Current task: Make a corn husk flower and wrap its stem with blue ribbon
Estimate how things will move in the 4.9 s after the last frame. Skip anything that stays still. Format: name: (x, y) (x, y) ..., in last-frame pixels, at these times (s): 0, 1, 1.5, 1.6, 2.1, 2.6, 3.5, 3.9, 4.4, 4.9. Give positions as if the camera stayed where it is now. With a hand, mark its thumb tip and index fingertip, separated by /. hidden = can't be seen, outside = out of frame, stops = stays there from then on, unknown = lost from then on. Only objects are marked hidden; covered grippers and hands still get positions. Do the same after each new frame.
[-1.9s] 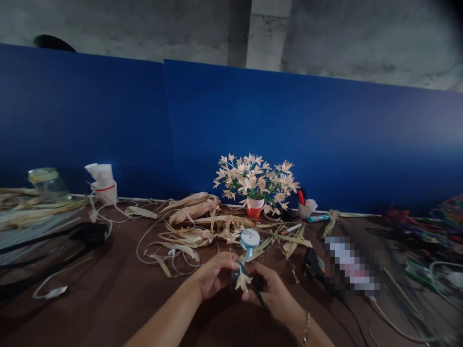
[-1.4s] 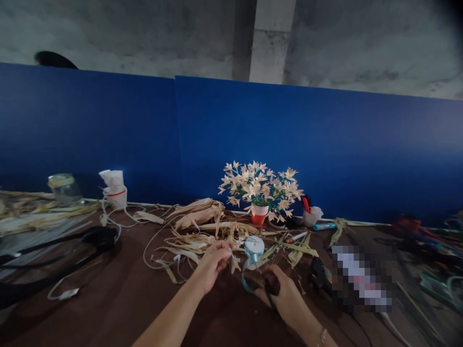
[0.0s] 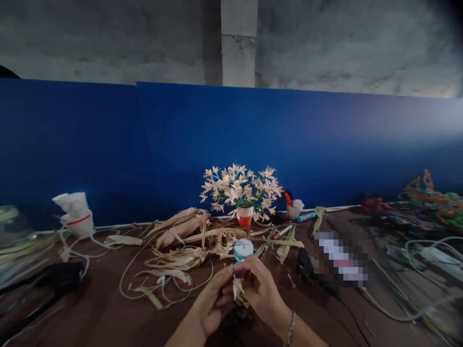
left hand: (233, 269)/(232, 275) (237, 279)/(237, 271) (223, 260)/(223, 252) (215, 258)/(214, 249) (203, 255)/(205, 251) (205, 260)/(209, 254) (209, 266)/(219, 254) (218, 271)/(225, 264) (218, 274)/(225, 264) (219, 273)/(223, 270)
right hand: (240, 282)/(234, 276) (264, 239)/(258, 238) (267, 263)/(263, 267) (258, 274)/(256, 277) (240, 302)/(238, 303) (266, 259)/(259, 255) (249, 269)/(243, 269) (242, 263)/(236, 263) (254, 261)/(246, 252) (248, 275)/(247, 282)

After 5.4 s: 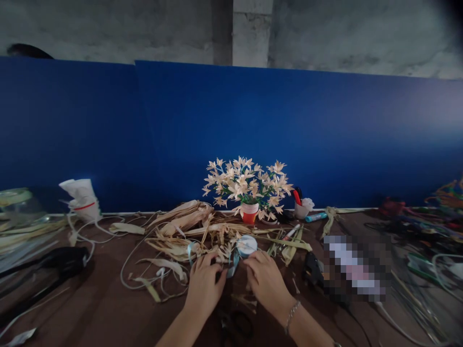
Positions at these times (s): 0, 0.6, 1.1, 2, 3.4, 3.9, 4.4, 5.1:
left hand: (223, 269)/(224, 276) (220, 271)/(225, 270) (229, 277)/(238, 261) (230, 269)/(234, 263) (205, 243)/(208, 244) (199, 233)/(202, 232) (197, 234)/(192, 239) (195, 216)/(195, 218)

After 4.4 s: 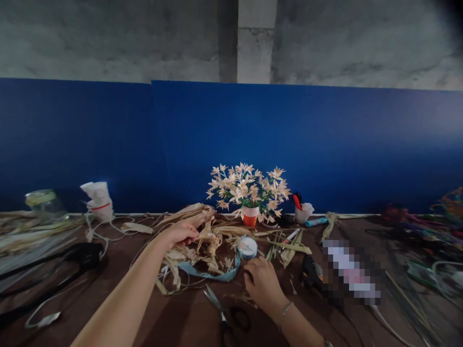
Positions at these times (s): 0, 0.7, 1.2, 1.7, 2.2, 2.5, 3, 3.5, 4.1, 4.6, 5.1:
small corn husk flower: hidden (200, 210) (240, 251) (242, 259) (236, 253) (234, 252) (233, 250) (232, 249) (230, 247) (219, 237) (208, 239)
thin wire stem: hidden hidden hidden hidden hidden hidden hidden (270, 247) (316, 203) (277, 256) (238, 299)
left hand: (200, 234)/(195, 238) (199, 217)/(198, 219) (235, 253)/(234, 261) (240, 264)/(243, 260) (234, 259)/(235, 263) (233, 259)/(233, 261) (233, 258)/(234, 261) (231, 258)/(232, 259) (231, 254)/(230, 259) (219, 243)/(220, 239) (210, 247)/(210, 243)
right hand: (248, 274)/(244, 274) (247, 274)/(244, 275) (248, 262)/(247, 250) (245, 261)/(248, 270) (280, 240)/(275, 242) (282, 249)/(279, 252) (277, 259)/(273, 257) (272, 249)/(272, 250) (313, 202)/(312, 205) (286, 263)/(287, 260) (247, 325)/(243, 325)

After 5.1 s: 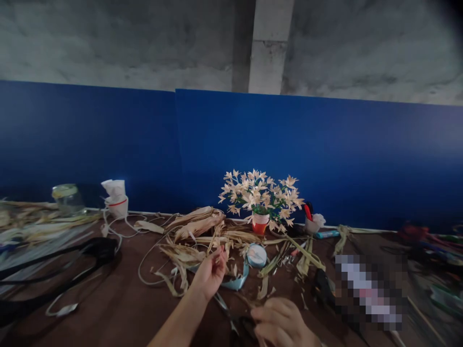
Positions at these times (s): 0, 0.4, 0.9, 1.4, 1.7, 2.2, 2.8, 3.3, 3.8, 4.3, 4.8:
small corn husk flower: (219, 243) (225, 247) (228, 250) (231, 249) (230, 248) (232, 250) (232, 250) (231, 252) (231, 251) (233, 253) (237, 255)
thin wire stem: (252, 307) (242, 291) (242, 279) stops
left hand: (220, 251)/(221, 248) (225, 253)/(227, 251) (230, 257)/(232, 256) (233, 259)/(235, 257) (233, 259)/(236, 257) (234, 259)/(237, 258) (236, 261)/(238, 260) (237, 262)/(240, 261) (236, 260)/(240, 263) (240, 262)/(243, 269) (243, 264)/(244, 273)
right hand: (261, 336)/(258, 335) (248, 291)/(240, 291) (248, 281)/(242, 282) stops

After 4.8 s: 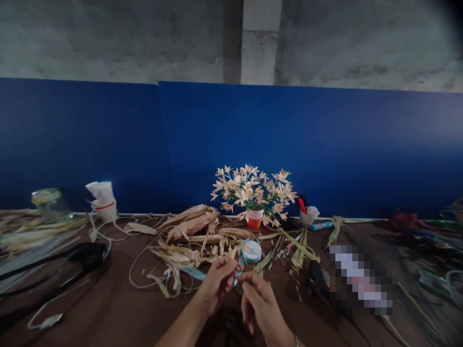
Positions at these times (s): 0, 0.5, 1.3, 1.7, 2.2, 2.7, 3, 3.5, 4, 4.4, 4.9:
left hand: (237, 261)/(238, 270) (235, 260)/(240, 261) (240, 263)/(245, 269) (239, 261)/(242, 262) (238, 260)/(242, 262) (237, 259)/(242, 261) (236, 259)/(241, 263) (232, 258)/(237, 258) unknown

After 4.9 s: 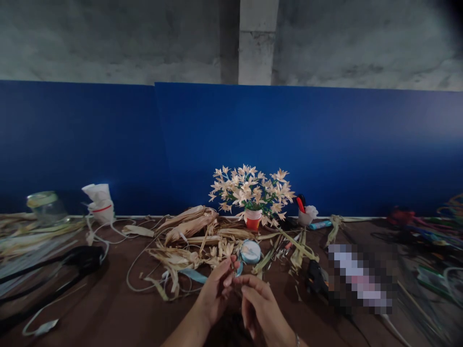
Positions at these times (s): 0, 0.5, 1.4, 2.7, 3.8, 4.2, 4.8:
small corn husk flower: (229, 250) (233, 254) (239, 259) (247, 252) (250, 252) (251, 254) (251, 256)
thin wire stem: (235, 278) (237, 277) (242, 274) (240, 252) (246, 261) stops
black hot glue gun: (316, 279) (316, 279) (316, 279) (319, 275) (292, 276) (286, 276) (277, 277)
left hand: (231, 260)/(235, 259) (236, 264)/(239, 264) (241, 263)/(246, 267) (246, 249)/(246, 257) (253, 257)/(250, 262) (250, 258)/(250, 267) (252, 261)/(253, 271)
right hand: (240, 283)/(231, 281) (241, 280)/(232, 281) (241, 279)/(238, 283) (329, 289)/(324, 273) (281, 282)/(287, 266) unknown

